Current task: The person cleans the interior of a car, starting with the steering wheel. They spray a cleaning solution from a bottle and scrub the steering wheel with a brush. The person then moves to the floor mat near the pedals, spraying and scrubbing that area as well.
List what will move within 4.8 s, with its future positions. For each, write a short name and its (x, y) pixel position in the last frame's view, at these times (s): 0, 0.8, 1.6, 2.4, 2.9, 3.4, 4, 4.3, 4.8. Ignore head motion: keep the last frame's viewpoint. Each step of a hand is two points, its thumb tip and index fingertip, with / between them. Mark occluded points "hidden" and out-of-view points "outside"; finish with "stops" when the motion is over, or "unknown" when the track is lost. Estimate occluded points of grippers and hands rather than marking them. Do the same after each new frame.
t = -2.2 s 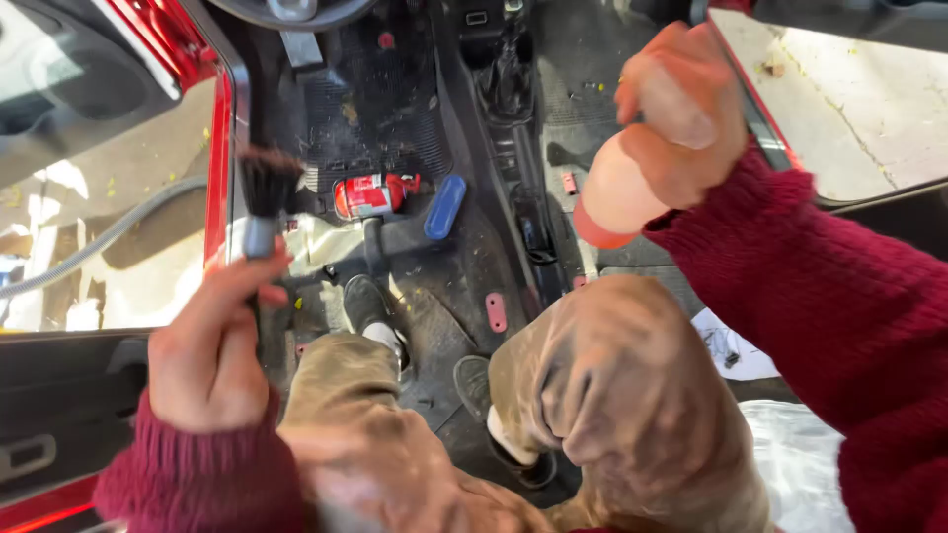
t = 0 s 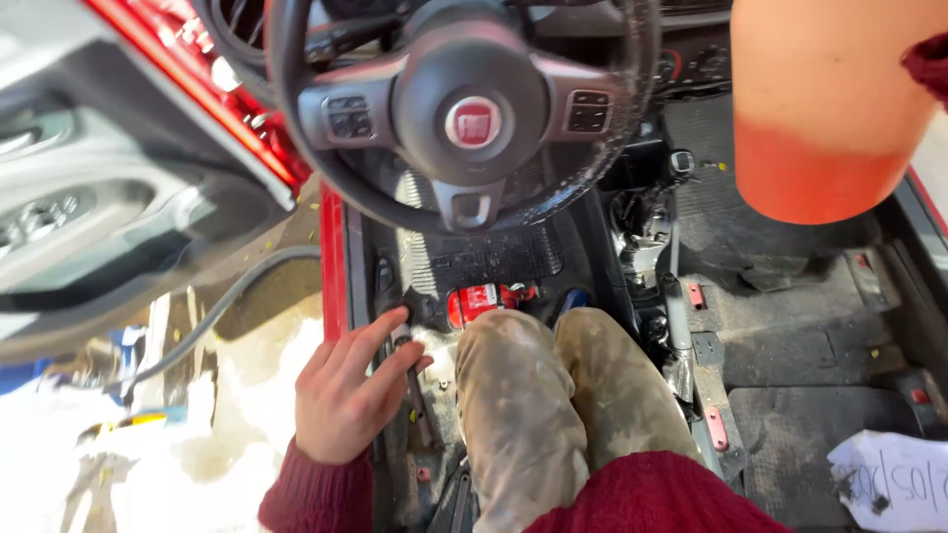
black detailing brush: (410, 373) (402, 390) (412, 388) (445, 232) (452, 225) (440, 268) (503, 228) (558, 183) hidden
translucent spray bottle with red base: hidden hidden (672, 320) (604, 304) (583, 323) (596, 354) (611, 369) (615, 368) (637, 324)
left hand: (410, 363)/(410, 348) (390, 366)/(384, 352) (419, 375)/(416, 360) (445, 248)/(450, 248) (458, 234)/(439, 237) (462, 241)/(463, 234) (529, 215)/(529, 207) (578, 242)/(579, 226) (557, 232)/(553, 221)

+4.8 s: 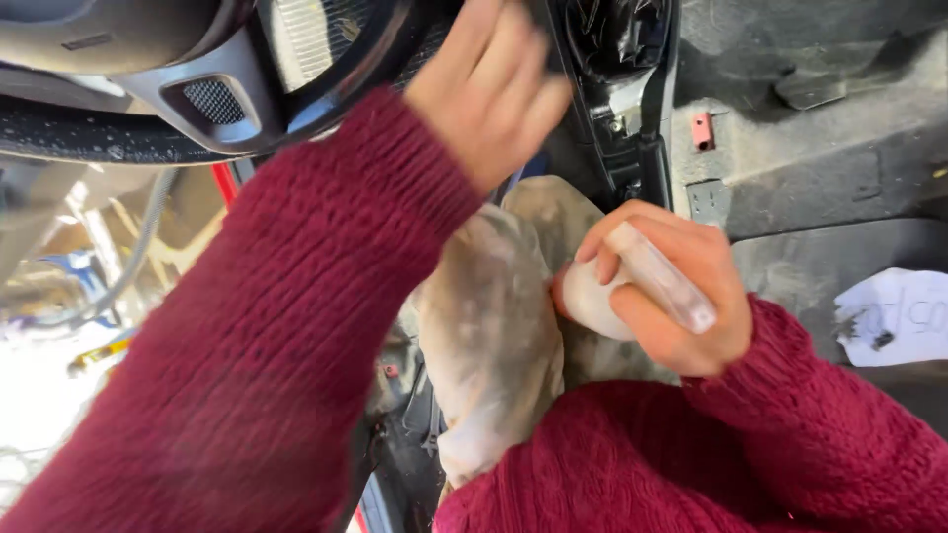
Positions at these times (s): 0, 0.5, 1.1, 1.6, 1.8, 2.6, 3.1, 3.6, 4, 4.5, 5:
translucent spray bottle with red base: (615, 292) (684, 277) (726, 313) (674, 302) (640, 302) (618, 254) (645, 255) (699, 264) (713, 277) (683, 264) (682, 242)
left hand: (496, 118)/(487, 99) (547, 30)/(557, 6) unknown
right hand: (636, 283)/(614, 271) (708, 279)/(691, 267) (740, 308)/(709, 279) (703, 282)/(683, 263) (654, 285)/(609, 252) (651, 259)/(675, 229) (673, 257)/(667, 235) (714, 258)/(672, 230) (727, 274)/(687, 236) (718, 240)/(680, 206) (743, 214)/(718, 189)

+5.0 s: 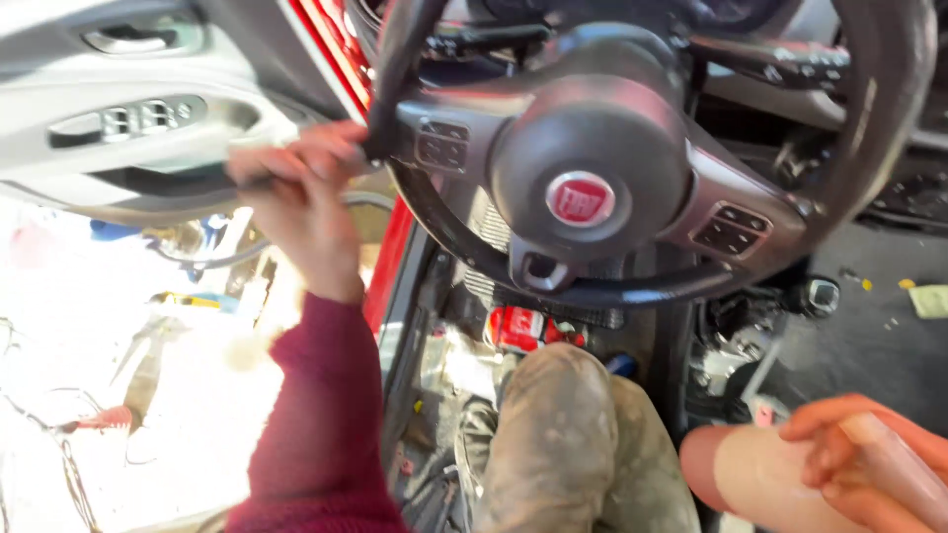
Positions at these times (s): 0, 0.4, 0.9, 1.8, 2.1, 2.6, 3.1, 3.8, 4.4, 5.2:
black detailing brush: (333, 155) (341, 221) (425, 4) (321, 193) (443, 227) (440, 220) (392, 203) (391, 224) (519, 288) (372, 239)
translucent spray bottle with red base: (778, 474) (748, 451) (638, 434) (635, 431) (642, 430) (635, 429) (639, 433) (642, 432) (646, 452) (645, 439)
left hand: (311, 132)/(286, 144) (376, 184)/(366, 199) (454, 59)/(445, 45) (392, 145)/(393, 143) (453, 172)/(425, 195) (471, 187)/(459, 193) (466, 189)/(452, 193) (462, 231)/(454, 226) (480, 239)/(469, 212) (481, 223)/(481, 215)
right hand: (835, 476)/(820, 447) (770, 460)/(758, 420) (660, 441)/(637, 402) (630, 421)/(617, 398) (646, 414)/(637, 397) (642, 412)/(635, 397) (644, 413)/(637, 394) (659, 415)/(656, 393) (662, 426)/(663, 402) (657, 418)/(656, 395)

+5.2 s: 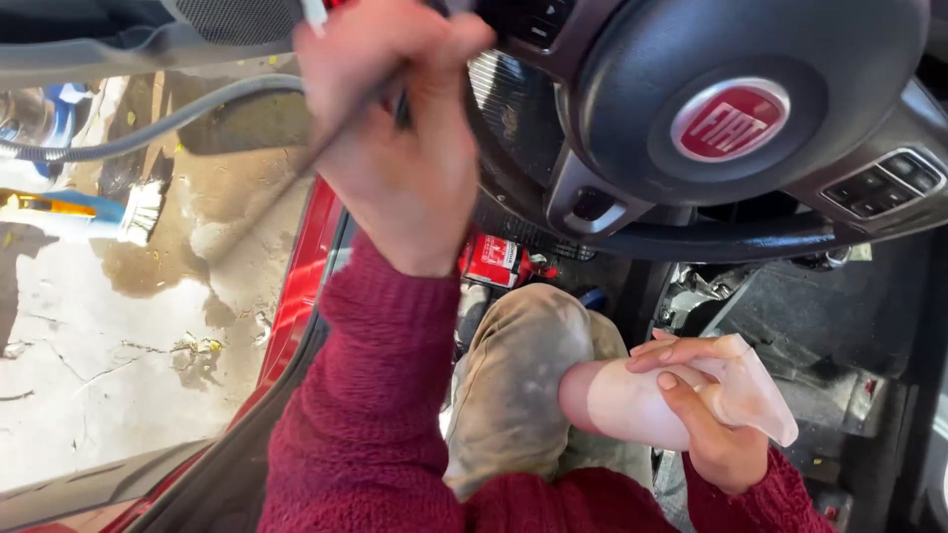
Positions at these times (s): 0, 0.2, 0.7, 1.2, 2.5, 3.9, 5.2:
black detailing brush: (363, 111) (406, 141) (492, 201) (522, 241) (690, 285) hidden (820, 219)
translucent spray bottle with red base: (652, 403) (651, 402) (647, 393) (639, 395) (651, 410) (729, 419) (751, 409)
left hand: (539, 113)/(555, 96) (610, 96)/(648, 47) (628, 57)/(636, 43) (561, 174)/(572, 148) (702, 253)/(692, 259) unknown
right hand: (667, 381)/(673, 357) (666, 384)/(669, 358) (661, 377)/(664, 356) (663, 385)/(674, 363) (679, 397)/(691, 372) (722, 405)/(725, 392) (772, 391)/(760, 393)

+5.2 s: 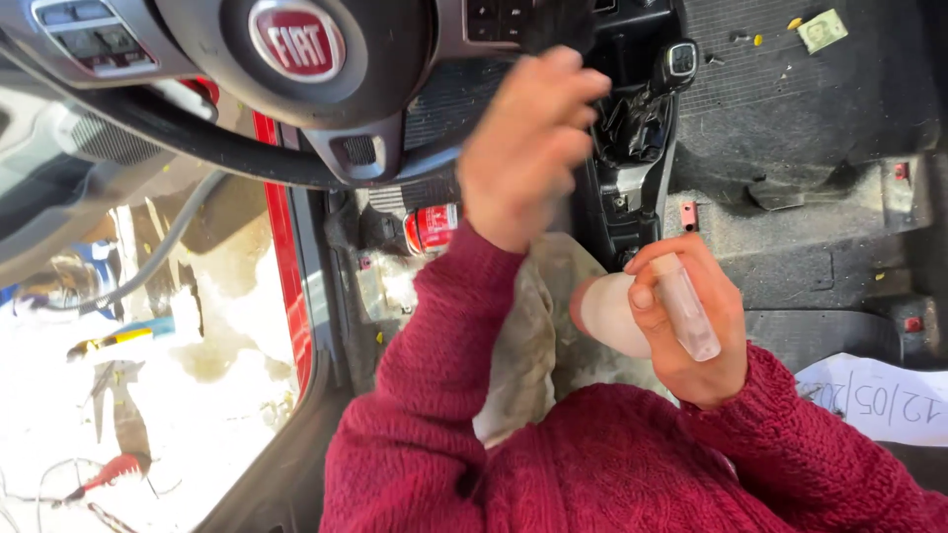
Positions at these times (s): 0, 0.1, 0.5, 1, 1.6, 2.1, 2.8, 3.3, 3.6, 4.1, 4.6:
black detailing brush: (560, 133) (469, 131) (459, 172) (586, 165) (502, 90) (581, 123) hidden hidden hidden (555, 169) (563, 150)
translucent spray bottle with red base: (630, 311) (630, 317) (634, 320) (641, 321) (646, 321) (632, 324) (616, 328) (632, 329) (629, 328) (632, 338) (628, 363)
left hand: (527, 104)/(527, 98) (514, 110)/(526, 90) (523, 116)/(530, 120) (550, 84)/(554, 78) (531, 52)/(543, 65) (555, 62)/(552, 89) (514, 19)/(509, 43) (511, 7)/outside (542, 22)/(515, 23) (574, 87)/(566, 93) (597, 39)/(571, 65)
right hand: (635, 289)/(640, 291) (635, 292)/(639, 293) (640, 294)/(644, 297) (634, 307)/(640, 304) (632, 313)/(640, 307) (626, 314)/(633, 310) (616, 318)/(621, 314) (624, 325)/(629, 321) (623, 323)/(626, 318) (625, 331)/(630, 325) (590, 346)/(608, 339)

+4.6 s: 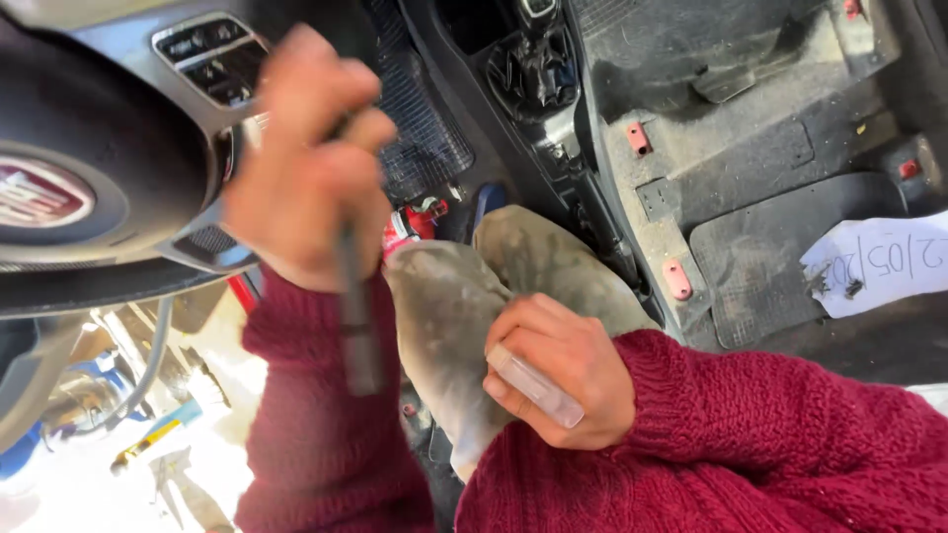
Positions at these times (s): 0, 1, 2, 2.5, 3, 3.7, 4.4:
black detailing brush: (345, 222) (373, 244) hidden hidden (306, 487) outside outside
translucent spray bottle with red base: (530, 385) (529, 350) (548, 325) (562, 315) (460, 346) (363, 353) (413, 364)
left hand: (321, 95)/(306, 134) (321, 198)/(303, 168) (159, 102)/(147, 94) (53, 119)/outside (332, 450)/(310, 474) outside outside
right hand: (489, 380)/(503, 367) (511, 335)/(514, 329) (548, 322)/(535, 313) (536, 325)/(532, 307) (176, 292)/(109, 179) outside (144, 243)/(76, 106)

